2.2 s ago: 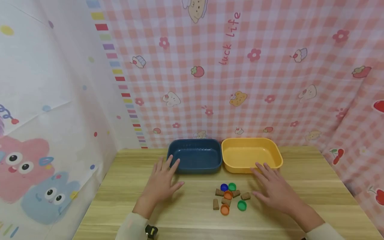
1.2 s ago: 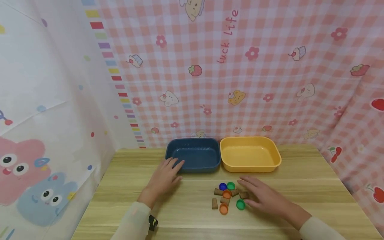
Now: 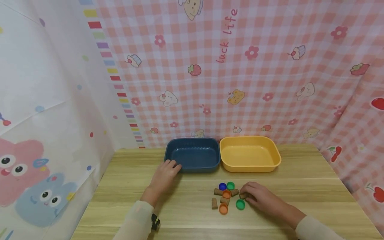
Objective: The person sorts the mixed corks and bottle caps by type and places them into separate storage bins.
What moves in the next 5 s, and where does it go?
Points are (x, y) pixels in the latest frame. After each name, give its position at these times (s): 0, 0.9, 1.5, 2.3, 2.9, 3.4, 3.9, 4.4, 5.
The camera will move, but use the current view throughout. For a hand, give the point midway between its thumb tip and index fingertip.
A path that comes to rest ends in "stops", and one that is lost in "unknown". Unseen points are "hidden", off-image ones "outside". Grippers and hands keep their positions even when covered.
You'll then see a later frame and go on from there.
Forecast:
brown cork: (244, 195) (243, 195) (242, 188) (234, 171) (226, 161) (217, 154) (210, 153) (207, 154) (206, 157)
right hand: (239, 193) (239, 193) (238, 186) (230, 170) (222, 160) (214, 154) (208, 152) (205, 153) (203, 156)

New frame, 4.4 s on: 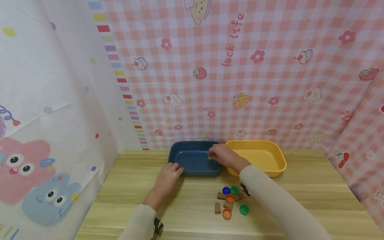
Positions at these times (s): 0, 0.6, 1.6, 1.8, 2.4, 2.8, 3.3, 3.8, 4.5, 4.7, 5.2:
brown cork: (211, 157) (210, 160) (206, 163) (209, 168) stops
right hand: (208, 156) (206, 158) (202, 161) (202, 160) (207, 155) (213, 155) (221, 163) (229, 174) (234, 191) (235, 197) (236, 208)

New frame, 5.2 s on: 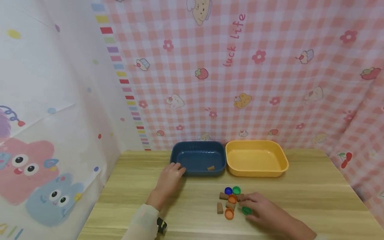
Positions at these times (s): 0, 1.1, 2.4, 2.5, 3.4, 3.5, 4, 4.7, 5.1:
green bottle cap: (247, 210) (247, 210) (250, 182) (250, 179) (251, 159) (251, 158) (250, 156) (247, 157) (246, 158)
right hand: (238, 208) (241, 209) (244, 182) (244, 179) (245, 161) (244, 160) (243, 157) (241, 158) (239, 159)

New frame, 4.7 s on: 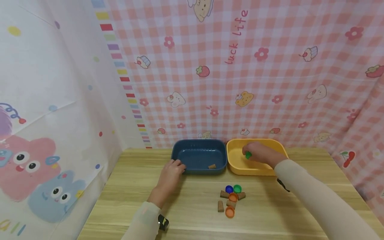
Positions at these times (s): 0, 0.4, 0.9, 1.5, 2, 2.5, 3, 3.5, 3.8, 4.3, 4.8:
right hand: (242, 156) (240, 158) (243, 155) (243, 155) (245, 158) (248, 164) (246, 174) (239, 188) (236, 194) stops

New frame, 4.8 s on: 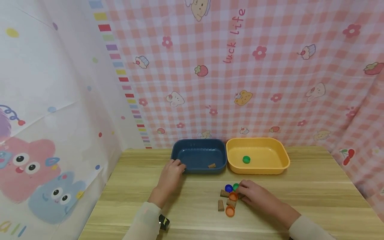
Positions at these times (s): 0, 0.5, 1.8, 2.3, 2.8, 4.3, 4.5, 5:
brown cork: (240, 195) (241, 195) (240, 180) (235, 170) (230, 163) (215, 151) stops
right hand: (235, 193) (234, 192) (235, 180) (230, 170) (225, 163) (210, 151) stops

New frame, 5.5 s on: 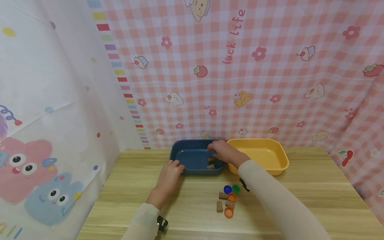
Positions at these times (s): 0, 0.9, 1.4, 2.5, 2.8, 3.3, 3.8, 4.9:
right hand: (208, 153) (215, 159) (222, 169) (230, 187) stops

